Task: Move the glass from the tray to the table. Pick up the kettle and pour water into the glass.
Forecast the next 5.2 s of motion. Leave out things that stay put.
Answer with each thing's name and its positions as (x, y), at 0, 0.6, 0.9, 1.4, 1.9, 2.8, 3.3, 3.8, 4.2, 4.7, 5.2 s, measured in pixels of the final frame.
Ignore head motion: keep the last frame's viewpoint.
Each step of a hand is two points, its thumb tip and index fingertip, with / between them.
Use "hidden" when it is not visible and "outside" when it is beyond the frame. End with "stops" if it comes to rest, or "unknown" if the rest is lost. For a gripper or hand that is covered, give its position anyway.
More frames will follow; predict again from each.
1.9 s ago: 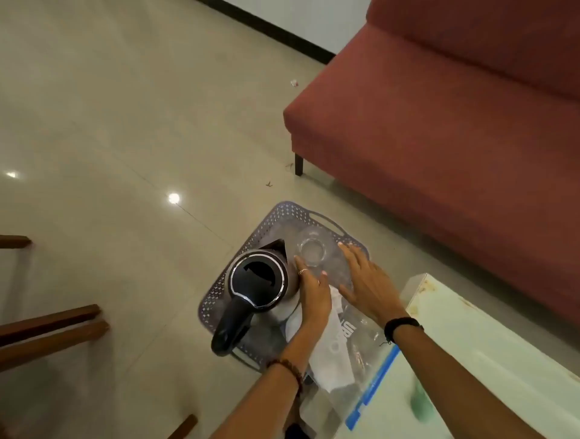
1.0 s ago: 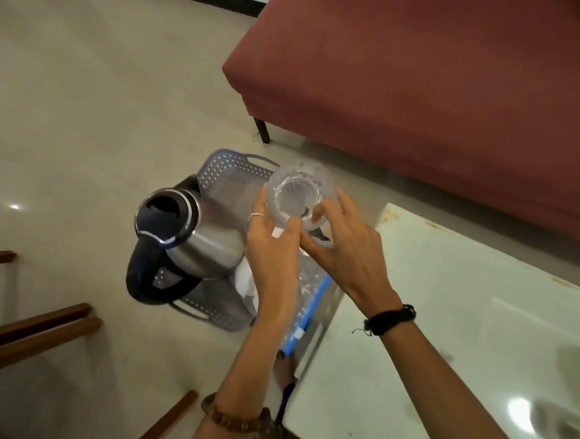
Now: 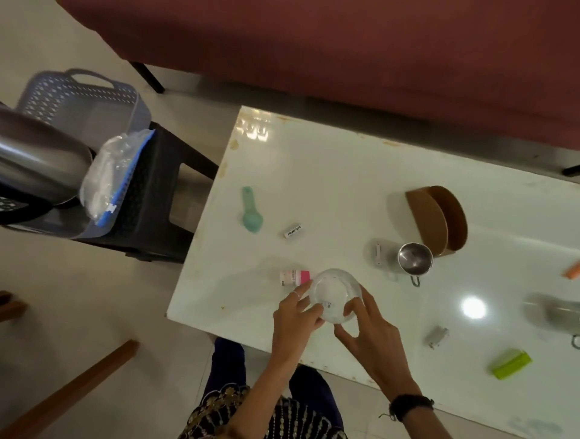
clear drinking glass: (334, 295) (343, 267) (346, 267) (349, 255) stops
steel kettle with black handle: (36, 163) (36, 163) (36, 163) (36, 163) (36, 163) outside (94, 193) (386, 342) (383, 366) (380, 352) (388, 366)
left hand: (320, 309)/(313, 280) (332, 278)/(326, 254) (334, 277)/(321, 256) (178, 269)/(189, 263) outside outside (90, 282)/(81, 264) (294, 307)/(292, 276) (347, 294)/(330, 241) (346, 285)/(342, 241) (348, 291)/(344, 243)
right hand: (335, 330)/(347, 317) (342, 296)/(356, 289) (341, 295)/(352, 279) (199, 278)/(201, 257) outside outside outside outside (375, 411)/outside (364, 343)/(377, 397) (364, 341)/(378, 402)

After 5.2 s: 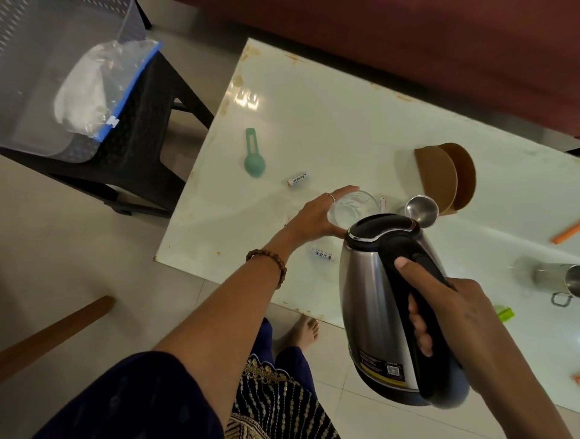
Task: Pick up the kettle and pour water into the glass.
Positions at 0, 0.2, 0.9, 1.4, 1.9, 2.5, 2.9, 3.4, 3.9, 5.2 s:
steel kettle with black handle: (396, 306) (397, 312) (416, 327) (430, 337) (433, 339) (435, 339) (442, 344) (452, 348) (451, 349) (443, 335)
left hand: (358, 235)/(355, 189) (359, 235)/(355, 189) (355, 239)/(355, 189) (351, 241)/(356, 190) (347, 238)/(355, 192) (350, 236)/(356, 190) stops
right hand: (393, 263)/(408, 319) (396, 264)/(410, 319) (414, 274)/(435, 341) (424, 275)/(457, 349) (424, 271)/(453, 340) (425, 270)/(451, 336) (429, 270)/(462, 342) (436, 270)/(474, 347) (434, 268)/(463, 345) (425, 257)/(433, 319)

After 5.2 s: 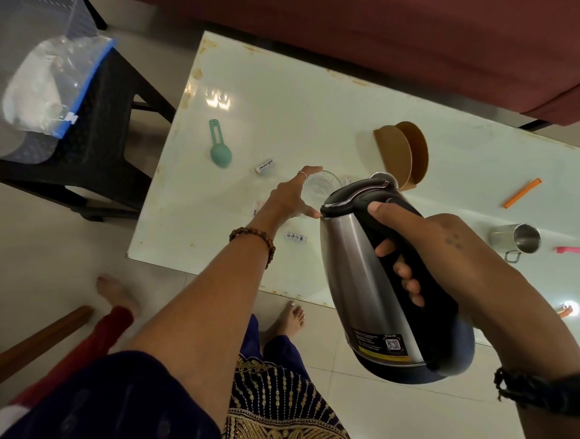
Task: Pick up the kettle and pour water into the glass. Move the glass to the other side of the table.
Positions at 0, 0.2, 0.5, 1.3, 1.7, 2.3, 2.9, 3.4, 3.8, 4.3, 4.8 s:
steel kettle with black handle: (388, 279) (388, 279) (386, 279) (366, 268) (312, 242) outside outside outside outside stops
left hand: (317, 214)/(319, 169) (318, 214)/(319, 169) (317, 213)/(319, 168) (315, 209)/(319, 166) (246, 216)/(253, 209) outside outside outside outside (223, 218)/(227, 208) (316, 228)/(298, 174)
right hand: (363, 208)/(375, 263) (364, 210)/(375, 263) (362, 210)/(374, 262) (365, 232)/(369, 275) (305, 253)/(331, 296) outside outside outside outside (256, 182)/(254, 163) (315, 225)/(339, 182)

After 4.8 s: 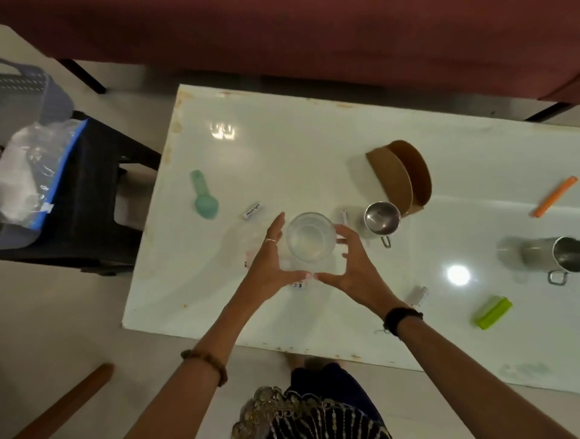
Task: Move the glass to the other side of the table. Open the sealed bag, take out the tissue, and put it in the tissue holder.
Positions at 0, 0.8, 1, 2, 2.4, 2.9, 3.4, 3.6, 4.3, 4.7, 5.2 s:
clear drinking glass: (311, 237) (389, 256) (477, 240) (498, 171) stops
clear zip bag with blue seal: (38, 170) (38, 170) (38, 170) (38, 170) (38, 170) (38, 170) (38, 170) (38, 170) outside (37, 261) (300, 272)
stack of white tissues: (20, 177) (20, 177) (20, 177) (20, 177) (20, 177) (20, 177) (20, 177) (20, 177) outside (51, 277) (177, 277)
left hand: (312, 277)/(285, 218) (410, 290)/(400, 227) (518, 283)/(508, 209) (529, 196)/(524, 148) (526, 194)/(519, 147) (505, 220)/(499, 190) (244, 245)/(247, 224) (98, 250)/(77, 215) outside outside (247, 265)/(260, 264)
right hand: (308, 276)/(328, 225) (395, 289)/(425, 223) (494, 279)/(534, 207) (513, 196)/(530, 149) (510, 194)/(527, 149) (518, 222)/(544, 187) (266, 241)/(255, 215) (140, 242)/(121, 212) (37, 187)/outside (73, 216)/(51, 197) (270, 270)/(277, 263)

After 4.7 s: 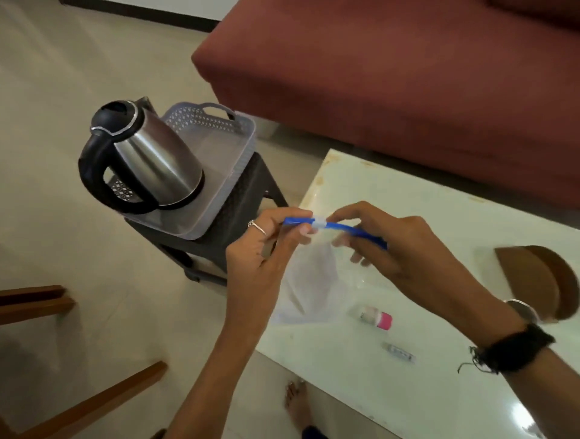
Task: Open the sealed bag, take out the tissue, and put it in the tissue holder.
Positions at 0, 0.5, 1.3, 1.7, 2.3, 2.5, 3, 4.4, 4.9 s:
clear zip bag with blue seal: (313, 267) (536, 349) (542, 370) (526, 381) (502, 396) (513, 381) (537, 369) (524, 308) (568, 326)
stack of white tissues: (306, 281) (389, 312) (521, 362) (512, 385) (498, 420) (501, 400) (507, 388) outside (573, 391)
left hand: (305, 223)/(312, 213) (489, 325)/(508, 330) (527, 393)/(530, 390) (506, 370)/(507, 372) (465, 364)/(476, 377) (468, 360)/(473, 367) (511, 366)/(527, 369) (497, 295)/(503, 281) outside/(552, 309)
right hand: (338, 241)/(325, 224) (496, 336)/(505, 332) (531, 351)/(514, 343) (520, 383)/(538, 383) (514, 379)/(516, 384) (543, 375)/(517, 351) (516, 367)/(527, 372) outside outside

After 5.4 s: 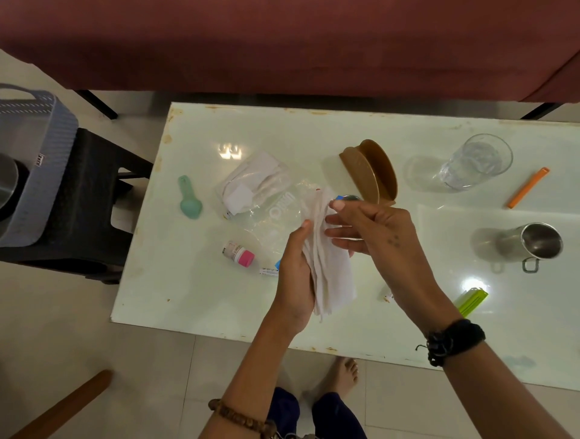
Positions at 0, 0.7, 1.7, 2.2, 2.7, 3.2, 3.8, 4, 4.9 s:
stack of white tissues: (328, 253) (327, 258) (329, 256) (321, 255) (331, 295) (342, 262) (328, 254) (319, 256) (309, 246)
left hand: (309, 224)/(331, 213) (304, 222)/(340, 222) (297, 258)/(307, 232) (282, 221)/(303, 208) (296, 221)/(344, 243) (265, 244)/(329, 244) (286, 238)/(312, 234) (283, 239)/(312, 233) (275, 241)/(309, 225)
right hand: (337, 203)/(327, 205) (308, 235)/(322, 206) (361, 243)/(351, 224) (356, 231)/(357, 194) (320, 259)/(331, 253) (359, 209)/(359, 207) (350, 228)/(341, 218) (341, 241)/(329, 225) (327, 265)/(317, 244)

